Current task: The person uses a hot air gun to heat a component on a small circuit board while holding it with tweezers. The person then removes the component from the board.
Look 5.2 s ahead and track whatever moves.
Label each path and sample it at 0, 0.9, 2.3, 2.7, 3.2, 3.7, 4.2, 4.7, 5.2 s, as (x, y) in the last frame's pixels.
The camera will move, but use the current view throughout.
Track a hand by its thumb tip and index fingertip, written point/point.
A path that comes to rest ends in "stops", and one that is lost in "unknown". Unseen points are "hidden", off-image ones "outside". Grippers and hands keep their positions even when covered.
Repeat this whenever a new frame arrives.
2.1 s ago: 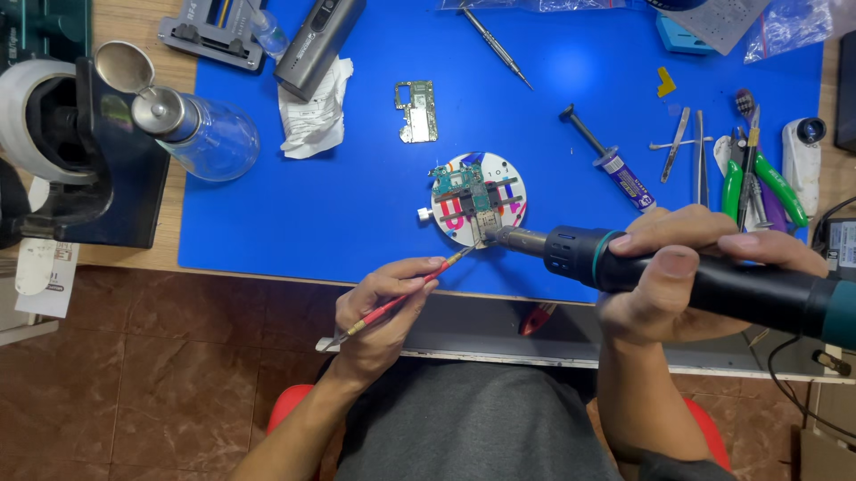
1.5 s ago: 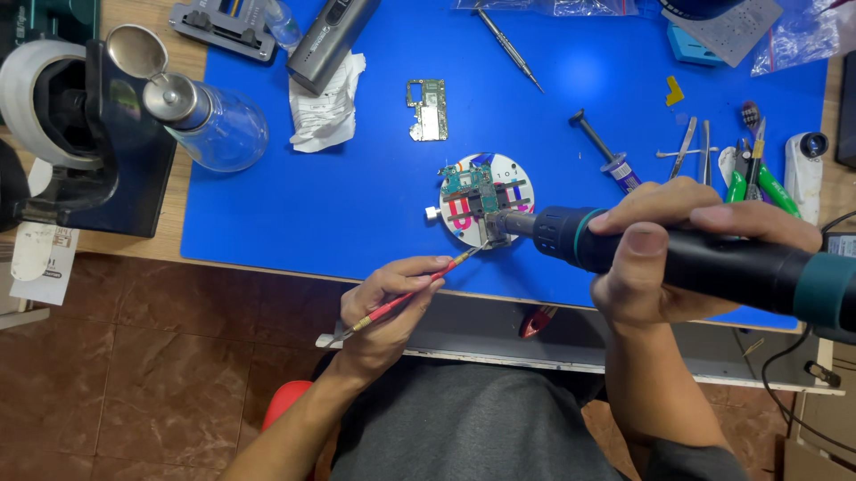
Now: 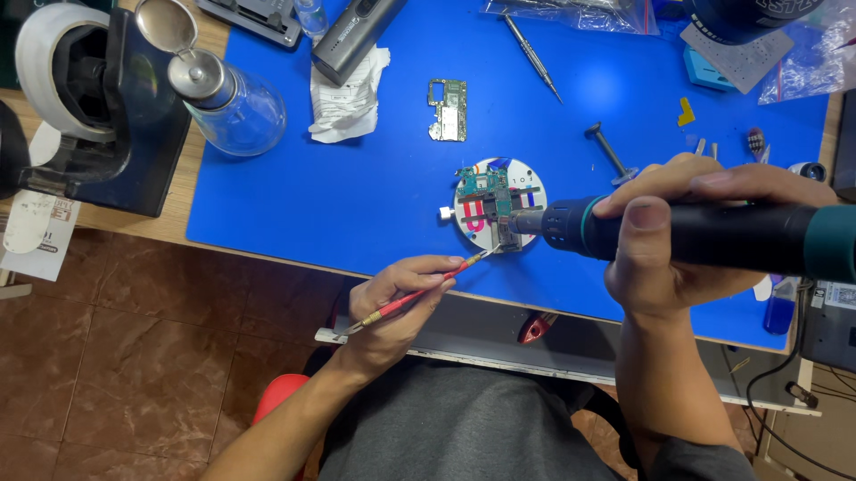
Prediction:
black and teal hot air gun: (698, 234) (693, 240) (713, 248) (725, 252) (738, 239) (749, 248) (747, 259) stops
right hand: (636, 189)/(718, 186) (634, 191)/(709, 194) (658, 199)/(738, 202) (671, 205)/(749, 206) (687, 190)/(765, 190) (697, 195)/(774, 200) (695, 209)/(769, 217) stops

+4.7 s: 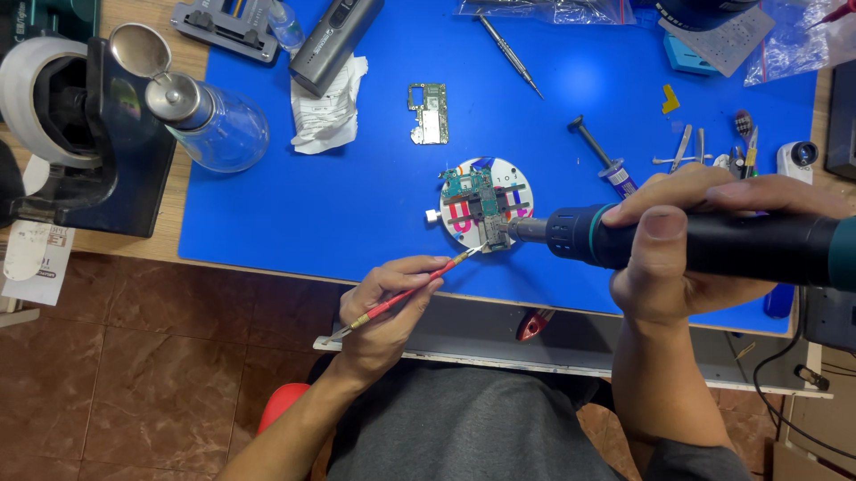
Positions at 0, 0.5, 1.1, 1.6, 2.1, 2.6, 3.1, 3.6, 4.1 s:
black and teal hot air gun: (709, 242) (711, 243) (722, 242) (713, 224) (679, 220) (677, 222) (676, 226) (681, 223) (691, 227)
right hand: (657, 195)/(731, 199) (660, 198)/(733, 200) (670, 192)/(742, 196) (667, 179)/(732, 177) (630, 179)/(694, 170) (624, 182)/(692, 172) (623, 188)/(692, 179) (628, 183)/(697, 173) (638, 179)/(706, 175)

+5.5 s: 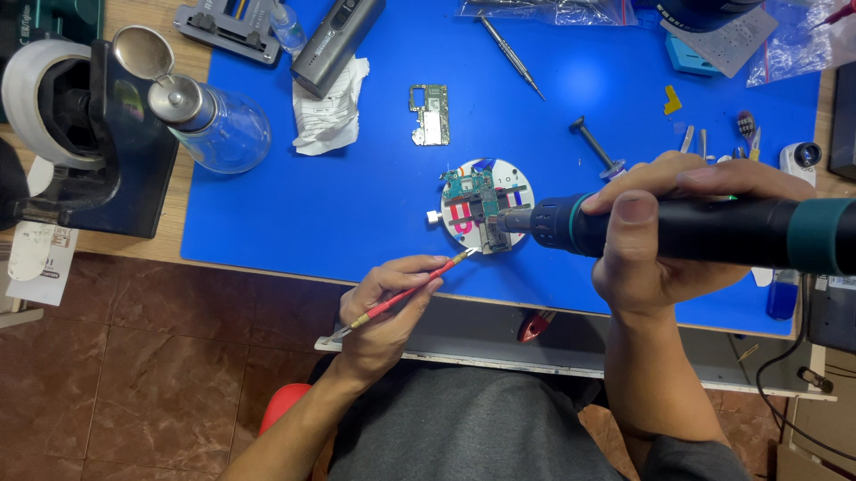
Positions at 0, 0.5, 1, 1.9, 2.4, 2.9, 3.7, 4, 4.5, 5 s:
black and teal hot air gun: (683, 230) (690, 230) (699, 235) (694, 233) (699, 235) (697, 234) (697, 232) (697, 231) (700, 230) (708, 232)
right hand: (631, 183)/(699, 177) (643, 180)/(710, 180) (647, 187)/(719, 184) (643, 185)/(713, 187) (650, 189)/(718, 188) (649, 189)/(713, 185) (646, 187)/(715, 187) (648, 185)/(714, 185) (649, 184)/(716, 183) (660, 185)/(727, 184)

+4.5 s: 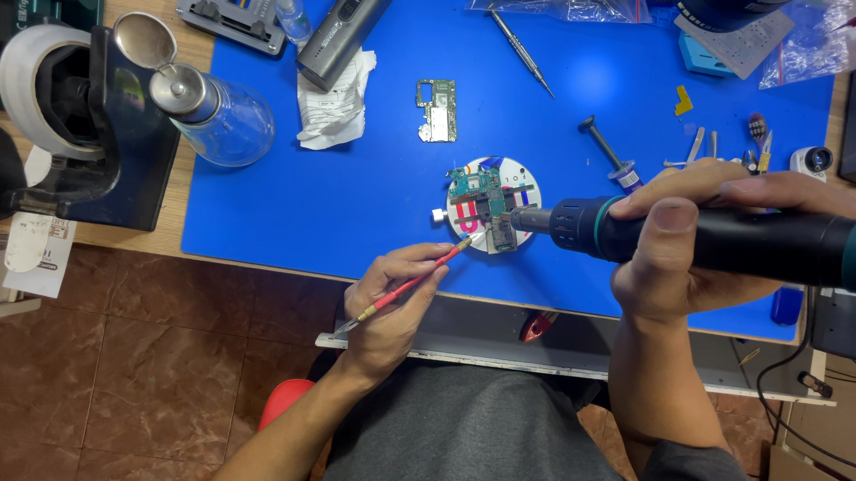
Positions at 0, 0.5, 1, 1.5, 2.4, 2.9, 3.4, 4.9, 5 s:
black and teal hot air gun: (721, 239) (729, 241) (731, 242) (733, 244) (738, 244) (737, 246) (737, 247) (754, 251) (758, 251)
right hand: (669, 191)/(739, 192) (680, 192)/(750, 193) (684, 191)/(750, 196) (687, 191)/(753, 198) (689, 194)/(755, 197) (687, 194)/(756, 200) (689, 197)/(755, 199) (708, 200)/(770, 203) (712, 200)/(774, 203)

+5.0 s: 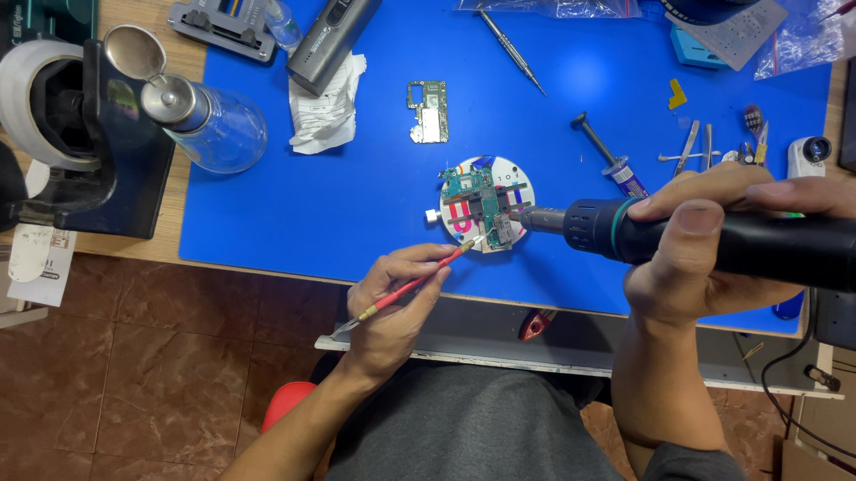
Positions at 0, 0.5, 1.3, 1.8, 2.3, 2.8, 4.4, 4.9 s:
black and teal hot air gun: (741, 244) (761, 249) (794, 278) (821, 288) (820, 284) (826, 288) hidden hidden
red-handled pry tool: (409, 286) (414, 284) (417, 283) (418, 283) (425, 282) (424, 282) (299, 322) (394, 271)
left hand: (448, 276)/(434, 271) (452, 274)/(441, 268) (456, 272)/(446, 265) (458, 271)/(448, 266) (466, 269)/(456, 264) (464, 269)/(455, 264) (338, 296)/(317, 292) (431, 257)/(418, 247)
right hand: (693, 194)/(755, 195) (710, 201)/(773, 200) (757, 233)/(812, 222) (795, 242)/(850, 229) (797, 239)/(852, 222) (798, 241)/(851, 233) unknown

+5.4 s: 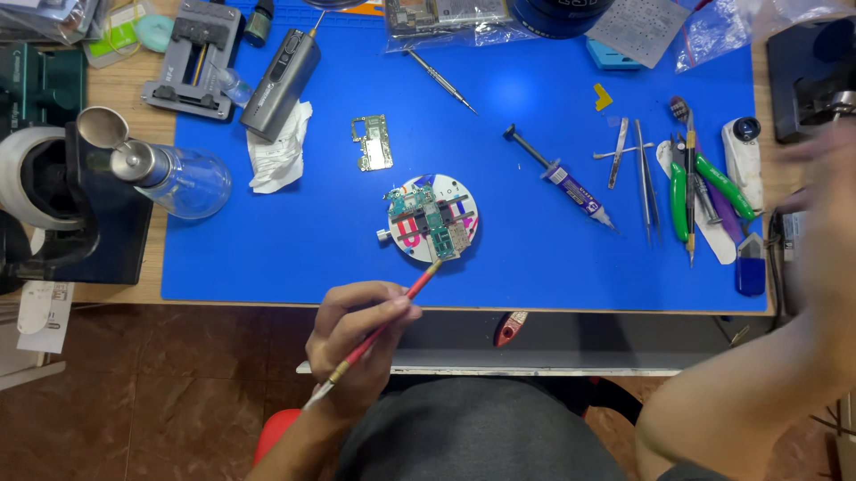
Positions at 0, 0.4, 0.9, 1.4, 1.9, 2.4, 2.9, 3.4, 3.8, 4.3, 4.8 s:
red-handled pry tool: (372, 337) (524, 310) (529, 326) (516, 321) (510, 317) (521, 303) (552, 257) (595, 164) (622, 155) stops
small metal shield component: (459, 237) (459, 237) (459, 237) (459, 237) (458, 236) (465, 219) stops
long metal tweezers: (646, 182) (646, 182) (646, 182) (646, 182) (646, 182) (646, 182) (646, 182) (646, 165) (646, 151) (621, 200) (541, 280)
left hand: (415, 313)/(404, 304) (488, 317)/(475, 287) (327, 211)/(330, 195) (327, 214)/(330, 196) (329, 213)/(332, 195) (330, 214)/(332, 196) (328, 214)/(331, 196) (335, 214)/(335, 197) (340, 214)/(341, 198) (359, 225)/(353, 203) (361, 227)/(354, 200)

